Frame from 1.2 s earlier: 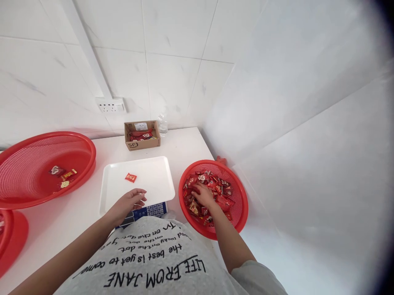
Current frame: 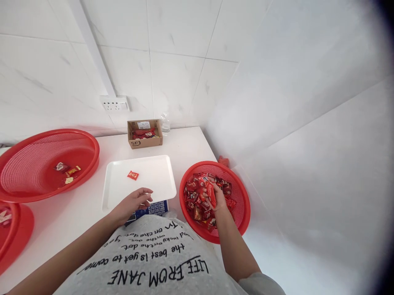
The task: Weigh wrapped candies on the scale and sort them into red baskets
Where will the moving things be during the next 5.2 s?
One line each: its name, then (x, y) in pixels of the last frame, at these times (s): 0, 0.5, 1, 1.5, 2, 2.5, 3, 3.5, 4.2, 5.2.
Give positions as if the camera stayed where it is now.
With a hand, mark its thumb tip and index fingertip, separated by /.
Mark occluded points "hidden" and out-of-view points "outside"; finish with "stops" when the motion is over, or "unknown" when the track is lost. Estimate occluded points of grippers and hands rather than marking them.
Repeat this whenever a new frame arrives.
red candy packet with white lettering: hidden (150, 195) (148, 194) (131, 186) (124, 184) (124, 184) (124, 184) (124, 184) (124, 184) hidden
large red packet with gold lettering: hidden (173, 207) (168, 209) (170, 206) (158, 204) (140, 175) (139, 173) (145, 170) stops
small red wrapped candy: hidden hidden hidden hidden hidden (169, 203) (162, 206) (164, 206) (164, 202) hidden
left hand: (152, 194)/(154, 193) (158, 192)/(160, 192) (155, 189)/(154, 195) (133, 185)/(128, 181) (159, 200)/(160, 201) (135, 179)/(132, 170) (145, 193)/(144, 178) (148, 185)/(144, 170) (164, 202)/(162, 204) (150, 182)/(147, 168)

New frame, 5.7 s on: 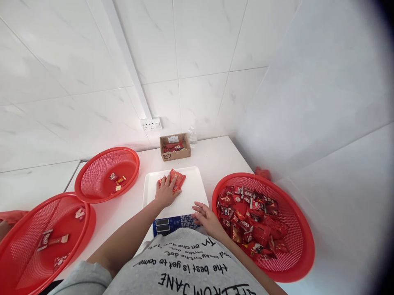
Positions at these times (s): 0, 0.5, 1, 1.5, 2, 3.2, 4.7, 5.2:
red candy packet with white lettering: hidden hidden hidden hidden (156, 195) hidden (163, 184) (162, 184)
large red packet with gold lettering: (177, 179) (178, 180) (178, 182) (175, 186) (175, 186) (178, 182) (175, 188) (175, 188)
right hand: (193, 212)/(194, 203) (211, 221)/(212, 205) (220, 231)/(220, 218) (220, 231)/(220, 219) (219, 231)/(220, 222) (220, 230)/(221, 221) (220, 231)/(221, 222) (218, 225)/(220, 220)

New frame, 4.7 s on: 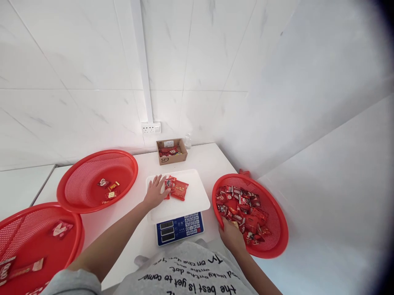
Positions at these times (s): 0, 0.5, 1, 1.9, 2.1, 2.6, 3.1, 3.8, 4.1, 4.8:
left hand: (170, 187)/(166, 176) (167, 199)/(172, 189) (173, 199)/(177, 190) (178, 196)/(177, 183) (177, 195)/(173, 179) (178, 192)/(173, 178) (180, 187)/(175, 179) (106, 195)/(91, 189) (94, 206)/(85, 204) unknown

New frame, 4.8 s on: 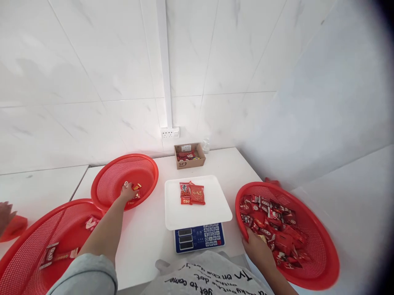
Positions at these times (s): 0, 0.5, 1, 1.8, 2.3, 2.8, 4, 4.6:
small orange-red candy packet: (185, 200) (185, 200) (185, 200) (189, 202) (185, 205) (193, 208) (180, 196) (187, 183)
bunch of small assorted candies: (134, 190) (135, 190) (141, 194) (140, 197) stops

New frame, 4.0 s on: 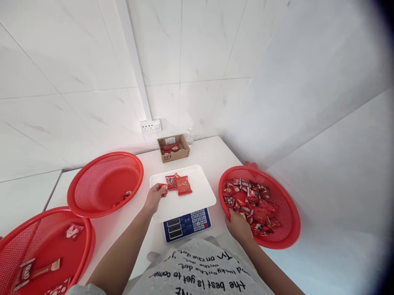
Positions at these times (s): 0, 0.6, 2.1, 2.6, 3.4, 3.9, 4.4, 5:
small orange-red candy packet: (164, 190) (171, 176) (177, 175) (178, 175) (180, 179) (178, 180) (173, 195) hidden
red candy packet with white lettering: (171, 182) (171, 182) (171, 180) (168, 183) (168, 183) (175, 196) (172, 215) (171, 209)
large red packet with gold lettering: (183, 185) (183, 185) (183, 185) (183, 185) (187, 187) (186, 187) (187, 202) (191, 213)
left hand: (167, 185)/(166, 187) (173, 182)/(168, 182) (170, 172)/(170, 172) (177, 170)/(176, 171) (183, 181)/(179, 176) (184, 185)/(179, 183) (184, 197)/(177, 198) (169, 187)/(169, 196)
right hand: (228, 215)/(227, 211) (229, 216)/(228, 209) (228, 215)/(227, 208) (228, 215)/(227, 208) (228, 215)/(228, 209) (228, 216)/(227, 210) (213, 209)/(215, 198) (190, 208)/(185, 210)

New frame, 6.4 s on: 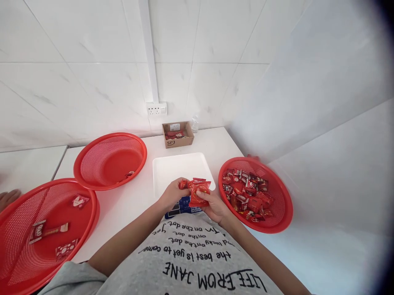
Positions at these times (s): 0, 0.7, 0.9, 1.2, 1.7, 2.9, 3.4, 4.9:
left hand: (194, 191)/(191, 184) (186, 178)/(188, 179) (185, 177)/(186, 181) (191, 182)/(194, 182) (192, 181)/(190, 180) (188, 182)/(185, 184) (189, 177)/(189, 182) (185, 183)/(187, 180)
right hand: (197, 192)/(194, 186) (200, 189)/(197, 184) (201, 188)/(197, 184) (200, 188)/(196, 183) (202, 187)/(197, 183) (201, 185)/(196, 182) (204, 180)/(192, 180) (203, 194)/(205, 183)

